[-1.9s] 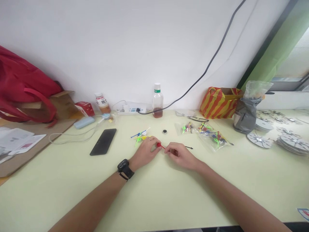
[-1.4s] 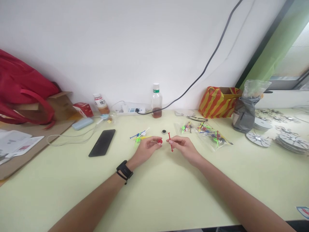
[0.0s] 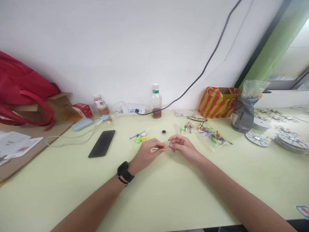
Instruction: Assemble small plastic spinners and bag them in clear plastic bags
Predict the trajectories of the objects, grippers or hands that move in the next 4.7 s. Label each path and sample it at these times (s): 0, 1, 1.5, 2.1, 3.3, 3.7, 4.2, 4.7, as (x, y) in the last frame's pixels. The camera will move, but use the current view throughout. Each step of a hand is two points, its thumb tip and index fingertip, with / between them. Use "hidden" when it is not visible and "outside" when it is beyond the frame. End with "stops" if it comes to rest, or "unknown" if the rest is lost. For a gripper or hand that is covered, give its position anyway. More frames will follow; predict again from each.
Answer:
red plastic spinner hub: (161, 147) (162, 144) (153, 133) (152, 131) (149, 142) (148, 139) stops
red plastic arrow: (162, 148) (164, 145) (154, 134) (152, 131) (151, 140) (151, 138) (146, 138) (146, 138)
black plastic spinner hub: (164, 131) (164, 131) (164, 131) (164, 131) (164, 131) (164, 131) (164, 131) (164, 149)
black plastic arrow: hidden hidden (178, 145) (180, 142) (171, 136) (170, 134) (170, 135) (172, 145)
white plastic spinner: (143, 134) (143, 134) hidden hidden hidden (153, 136) stops
left hand: (165, 149)/(167, 148) (162, 144)/(162, 141) (152, 133)/(154, 131) (149, 133)/(151, 129) (152, 141)/(152, 137) (153, 141)/(154, 136) (161, 150)/(164, 150) (165, 154)/(166, 141)
right hand: (170, 146)/(169, 142) (169, 146)/(168, 152) (180, 145)/(179, 143) (184, 144)/(183, 144) (178, 143)/(172, 145) (175, 143)/(169, 140) (172, 144)/(168, 138) (173, 143)/(176, 148)

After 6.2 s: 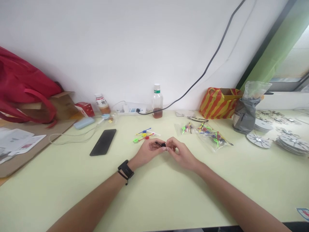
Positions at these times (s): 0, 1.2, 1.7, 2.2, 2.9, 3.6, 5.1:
red plastic spinner hub: (147, 137) (147, 137) (147, 137) hidden hidden hidden (159, 145)
red plastic arrow: (147, 137) (147, 137) (147, 137) hidden hidden hidden (159, 145)
black plastic spinner hub: (163, 145) (161, 149) (165, 147) (163, 143) (157, 137) (151, 129) (157, 149)
black plastic arrow: (162, 144) (160, 150) (166, 150) (164, 144) (158, 137) (151, 129) (157, 149)
blue plastic spinner: (144, 131) (144, 131) (144, 131) (144, 131) (144, 131) hidden (163, 139)
yellow plastic spinner: (144, 135) (144, 135) (144, 135) (144, 135) (144, 135) hidden (161, 143)
white plastic spinner: (154, 135) (154, 135) (154, 135) hidden hidden hidden (163, 135)
left hand: (167, 148)/(167, 145) (166, 151)/(167, 149) (166, 148)/(167, 145) (163, 143)/(163, 141) (155, 133)/(158, 138) (147, 129)/(149, 126) (162, 150)/(166, 142)
right hand: (167, 148)/(168, 148) (168, 147)/(169, 143) (170, 142)/(169, 134) (170, 142)/(178, 158) (173, 136)/(175, 152) (172, 137)/(174, 153) (166, 150)/(167, 133)

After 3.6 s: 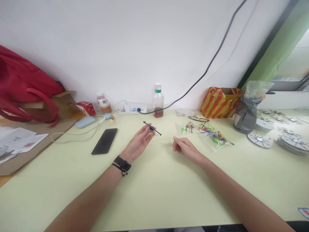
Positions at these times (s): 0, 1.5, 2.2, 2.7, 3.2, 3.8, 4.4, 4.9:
red plastic spinner hub: hidden (160, 145) (165, 145) (169, 145) (170, 149) stops
red plastic arrow: hidden (160, 145) (164, 145) (169, 145) (170, 149) stops
black plastic spinner hub: (152, 128) (158, 148) (161, 148) (164, 146) (163, 150) stops
black plastic arrow: (152, 128) (158, 148) (161, 148) (164, 146) (163, 150) stops
blue plastic spinner: hidden (164, 139) (168, 142) (173, 143) (175, 145) stops
yellow plastic spinner: hidden (162, 143) (171, 148) (177, 152) stops
white plastic spinner: hidden (164, 135) (164, 135) (167, 142) (163, 145) stops
clear plastic bag: hidden hidden hidden hidden (186, 117) (175, 118) (166, 121) (164, 123)
left hand: (149, 129)/(150, 126) (163, 150)/(167, 141) (164, 152)/(158, 129) (169, 151)/(170, 146) (158, 134)/(158, 128) (169, 128)/(162, 106) (163, 118)/(162, 111) (158, 112)/(157, 115)
right hand: (173, 137)/(175, 152) (167, 150)/(168, 133) (165, 156)/(165, 132) (172, 148)/(168, 141) (188, 113)/(189, 115) (180, 110)/(181, 112) (169, 109)/(170, 112) (169, 111)/(171, 114)

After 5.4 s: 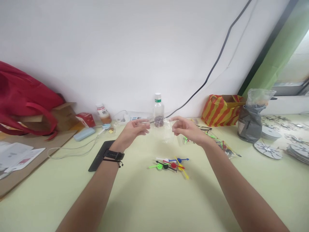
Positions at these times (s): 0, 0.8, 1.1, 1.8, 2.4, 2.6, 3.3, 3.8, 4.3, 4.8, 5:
white plastic spinner: (166, 160) (166, 160) (166, 160) (166, 160) (166, 160) (166, 160) (160, 159) (173, 144) (168, 131) (164, 137) (162, 139)
clear plastic bag: (161, 132) (162, 130) (160, 134) (164, 133) (169, 137) (168, 136) (146, 135) (147, 140) (152, 144) stops
left hand: (150, 124)/(150, 122) (153, 124)/(156, 122) (153, 122)/(164, 125) (144, 112)/(161, 119) (172, 151)/(178, 124) (166, 145)/(174, 127) (152, 138)/(150, 128) (152, 142)/(157, 135) (155, 143)/(163, 143) (157, 144)/(164, 143) (157, 145)/(164, 143)
right hand: (173, 131)/(170, 123) (168, 124)/(171, 128) (173, 128)/(161, 132) (189, 116)/(156, 129) (178, 114)/(161, 135) (171, 119)/(161, 139) (162, 161)/(158, 161) (173, 134)/(173, 134) (176, 130)/(176, 129) (173, 136)/(171, 135) (173, 136)/(170, 135)

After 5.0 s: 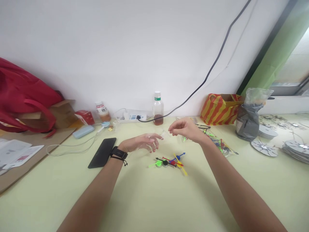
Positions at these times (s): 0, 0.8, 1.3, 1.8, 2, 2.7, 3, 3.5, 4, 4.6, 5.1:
blue plastic spinner: (178, 157) (178, 157) (178, 157) (178, 157) (178, 157) (178, 157) (178, 157) (175, 155) (179, 125) (164, 132) (155, 145)
yellow plastic spinner: (180, 164) (180, 164) (180, 165) (184, 146) (181, 126) (160, 140) (157, 139) (156, 140) (155, 141) (159, 141) (158, 140)
white plastic spinner: (162, 136) (148, 148) (147, 149) (147, 148) (148, 148) (153, 148) (150, 146) (149, 146) (148, 146) (153, 148) hidden
left hand: (156, 142)/(163, 141) (157, 145)/(164, 141) (157, 145)/(163, 141) (156, 143)/(163, 138) (157, 144)/(164, 138) (161, 145)/(169, 137) (157, 141)/(164, 134) (157, 140)/(164, 135) (157, 139)/(164, 135) (161, 144)/(169, 137) (157, 141)/(168, 134)
right hand: (173, 133)/(169, 133) (173, 142)/(173, 142) (174, 157)/(175, 155) (189, 141)/(188, 140) (189, 123)/(189, 122) (167, 127)/(164, 133) (177, 134)/(176, 136) (176, 163)/(177, 159) (183, 125)/(182, 124) (167, 125)/(169, 125) (164, 130)/(164, 130)

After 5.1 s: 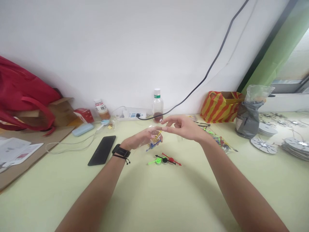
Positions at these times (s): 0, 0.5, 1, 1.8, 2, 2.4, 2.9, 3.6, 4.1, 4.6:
red plastic spinner hub: (171, 159) (171, 159) (171, 159) (175, 145) (180, 139) (182, 134) (171, 134) (171, 121) (162, 128) hidden
red plastic arrow: (171, 159) (171, 159) (171, 159) (176, 148) (181, 141) (182, 137) (170, 136) (169, 123) (161, 130) hidden
black plastic spinner hub: (165, 160) (165, 160) (164, 161) (172, 140) (177, 133) (179, 128) (168, 129) (171, 115) (160, 125) hidden
black plastic arrow: (165, 159) (165, 159) (165, 161) (171, 143) (176, 136) (178, 130) (167, 131) (169, 116) (159, 126) hidden
green plastic spinner: (158, 160) (158, 160) (158, 160) (162, 143) (167, 137) (170, 128) (164, 133) (160, 138) (157, 137) (157, 138)
blue plastic spinner: (154, 142) (154, 135) (155, 137) hidden hidden hidden hidden hidden hidden hidden
yellow plastic spinner: (156, 137) (156, 129) (155, 134) (161, 138) (162, 138) stops
clear plastic bag: (154, 138) (158, 128) (155, 134) (159, 138) stops
left hand: (156, 138)/(167, 131) (156, 127)/(161, 128) (160, 141)/(158, 132) (166, 146)/(165, 139) (166, 145)/(164, 139) (164, 144)/(163, 137) (165, 144)/(163, 140) (165, 145)/(164, 138) (165, 144)/(163, 137) (165, 143)/(162, 141)
right hand: (163, 127)/(162, 127) (176, 122)/(171, 118) (162, 165)/(158, 162) (172, 138)/(170, 136) (176, 130)/(177, 128) (178, 121)/(181, 123) (165, 124)/(167, 124) (173, 108)/(177, 110) (163, 122)/(164, 124) (157, 133)/(157, 134)

